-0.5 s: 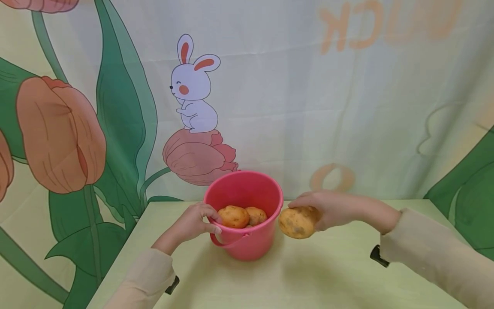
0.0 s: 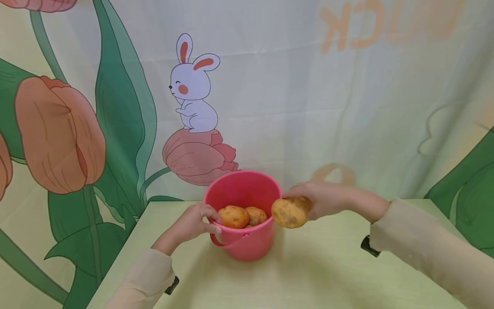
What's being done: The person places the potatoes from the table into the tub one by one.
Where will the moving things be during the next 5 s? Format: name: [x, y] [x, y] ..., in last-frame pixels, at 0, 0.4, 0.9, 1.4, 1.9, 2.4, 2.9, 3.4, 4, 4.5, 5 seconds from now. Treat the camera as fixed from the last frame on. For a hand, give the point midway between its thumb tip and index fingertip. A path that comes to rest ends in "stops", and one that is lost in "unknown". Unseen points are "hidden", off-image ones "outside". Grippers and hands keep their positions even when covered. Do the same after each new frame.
yellow potato with dark patches: [290, 212] [285, 208] [277, 206] [266, 203] [257, 200] [253, 205] [253, 209] [253, 213] [255, 214] stops
right hand: [288, 206] [284, 201] [277, 199] [268, 196] [259, 194] [255, 198] [254, 202] [255, 206] stops

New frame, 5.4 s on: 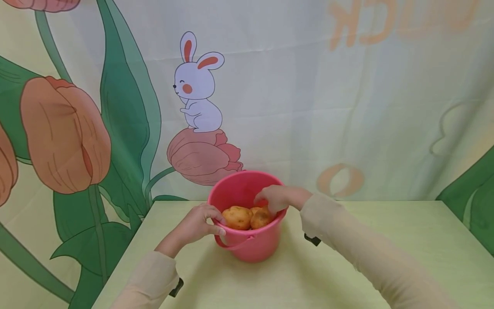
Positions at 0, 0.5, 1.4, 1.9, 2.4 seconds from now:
right hand: [261, 207] [262, 205] [266, 199] [272, 194] unknown

